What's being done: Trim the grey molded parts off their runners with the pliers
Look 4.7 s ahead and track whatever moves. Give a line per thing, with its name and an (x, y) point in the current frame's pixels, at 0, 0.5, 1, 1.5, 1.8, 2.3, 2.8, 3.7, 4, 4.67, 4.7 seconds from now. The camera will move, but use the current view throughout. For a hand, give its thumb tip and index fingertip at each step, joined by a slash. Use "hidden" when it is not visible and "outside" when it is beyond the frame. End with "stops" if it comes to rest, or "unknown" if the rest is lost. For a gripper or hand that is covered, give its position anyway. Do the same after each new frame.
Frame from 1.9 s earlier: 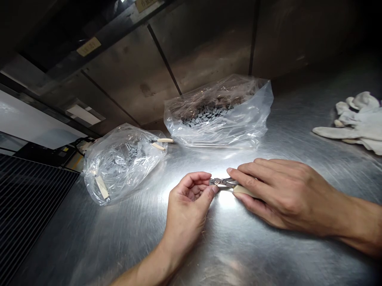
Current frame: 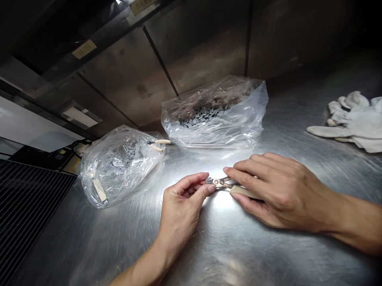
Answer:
cream-handled cutting pliers: (232, 186) (231, 186) (231, 186) (231, 185) (231, 182) (235, 177) (232, 183) (232, 184) (232, 185) stops
small grey molded part: (209, 180) (210, 181) (210, 181) (210, 181) (209, 180) (202, 176) (201, 177) (202, 179) (203, 181) (207, 185) (207, 185)
left hand: (216, 185)/(210, 175) (216, 185)/(211, 175) (216, 186)/(211, 176) (216, 186)/(212, 176) (215, 184)/(210, 175) (204, 173)/(201, 175) (202, 172)/(202, 179) (202, 172)/(204, 179) (203, 173)/(206, 181) (210, 177)/(212, 182) (209, 177)/(212, 182)
right hand: (235, 189)/(225, 173) (236, 191)/(226, 175) (235, 191)/(226, 176) (237, 191)/(227, 177) (237, 185)/(228, 173) (240, 182)/(230, 167) (238, 188)/(228, 171) (238, 189)/(227, 173) (238, 192)/(227, 175) stops

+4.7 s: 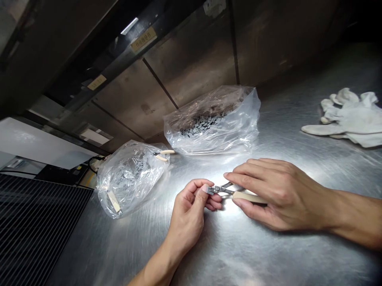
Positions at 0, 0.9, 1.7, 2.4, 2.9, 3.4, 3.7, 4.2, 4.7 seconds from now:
cream-handled cutting pliers: (232, 191) (233, 184) (232, 186) (236, 174) (233, 171) (233, 178) stops
small grey molded part: (209, 191) (205, 184) hidden hidden hidden (196, 184) (205, 184) stops
left hand: (211, 183)/(214, 187) (206, 182)/(207, 181) (208, 182)/(207, 194) (219, 197)/(218, 208) (213, 190)/(209, 206) (198, 180)/(203, 176) (204, 183)/(210, 176) (206, 183)/(209, 182) (207, 183)/(209, 180)
right hand: (238, 198)/(226, 182) (237, 190)/(227, 174) (236, 189)/(226, 173) (238, 177)/(230, 163) (237, 177)/(229, 160) (237, 182)/(225, 166) (238, 186)/(223, 169) (237, 188)/(223, 169) (236, 185)/(226, 168)

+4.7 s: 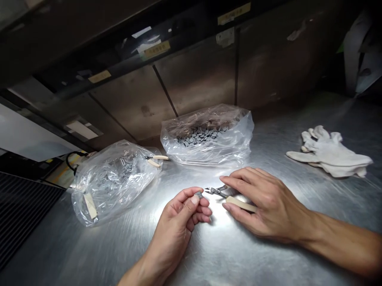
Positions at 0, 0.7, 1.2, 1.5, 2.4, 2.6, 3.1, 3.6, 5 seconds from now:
cream-handled cutting pliers: (227, 195) (227, 192) (226, 192) (227, 191) (226, 191) (227, 191) (231, 201) (228, 206) (226, 209)
small grey molded part: (199, 195) (202, 200) (198, 207) (201, 207) (205, 211) (207, 211) (200, 206) (202, 201) hidden
left hand: (202, 195)/(202, 192) (202, 200)/(207, 191) (201, 206)/(210, 212) (203, 207)/(210, 213) (209, 209)/(215, 220) (209, 210)/(215, 217) (200, 208)/(203, 198) (203, 207)/(201, 194) unknown
right hand: (229, 200)/(221, 181) (228, 196)/(221, 182) (228, 197)/(220, 183) (228, 197)/(220, 182) (229, 196)/(220, 181) (229, 196)/(220, 181) (232, 207)/(225, 183) (230, 214)/(220, 189) (231, 215)/(219, 197)

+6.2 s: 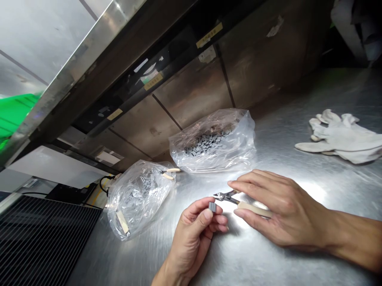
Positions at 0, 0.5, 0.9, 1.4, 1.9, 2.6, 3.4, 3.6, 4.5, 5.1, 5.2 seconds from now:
small grey molded part: (213, 207) (213, 208) (208, 203) (205, 203) (208, 206) (212, 205) (213, 205) (212, 207) (214, 209) (217, 209) (217, 208)
left hand: (212, 211)/(213, 201) (214, 211)/(215, 202) (206, 204)/(211, 199) (204, 202)/(210, 200) (211, 207)/(214, 205) (215, 210)/(215, 200) (219, 212)/(213, 200) stops
right hand: (239, 208)/(229, 188) (239, 209)/(228, 189) (239, 206)/(229, 187) (240, 199)/(228, 185) (241, 199)/(229, 184) (241, 200)/(230, 185) (240, 201)/(231, 185) (240, 202)/(230, 185) (239, 204)/(229, 188) (240, 213)/(230, 198) (240, 213)/(230, 200)

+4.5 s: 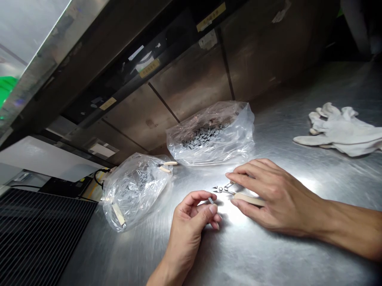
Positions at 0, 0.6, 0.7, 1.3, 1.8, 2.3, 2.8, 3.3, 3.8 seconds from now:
cream-handled cutting pliers: (234, 191) (236, 198) stops
small grey molded part: (211, 201) (214, 200) (214, 200) (217, 204) stops
left hand: (217, 205)/(212, 199) (217, 204)/(214, 197) (217, 203)/(215, 197) (223, 208)/(220, 201) (225, 208)/(219, 203) (223, 207)/(221, 202) (223, 208)/(223, 202) (221, 208)/(222, 201) (218, 205)/(221, 200)
right hand: (236, 196)/(227, 180) (236, 204)/(227, 191) (236, 205)/(227, 192) (237, 207)/(226, 192) (237, 206)/(227, 192) (238, 206)/(229, 195) (238, 209)/(229, 195) (239, 211)/(229, 196) (240, 212)/(229, 197)

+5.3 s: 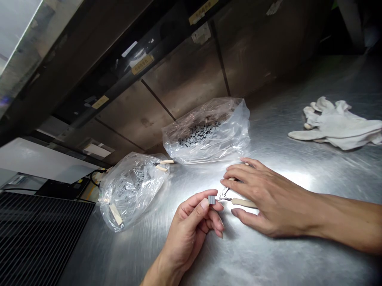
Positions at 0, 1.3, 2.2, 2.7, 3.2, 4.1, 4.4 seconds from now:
small grey molded part: (211, 199) (221, 205) (223, 208) stops
left hand: (211, 200)/(217, 191) (220, 210)/(216, 202) (224, 227)/(230, 207) (222, 210)/(232, 220) stops

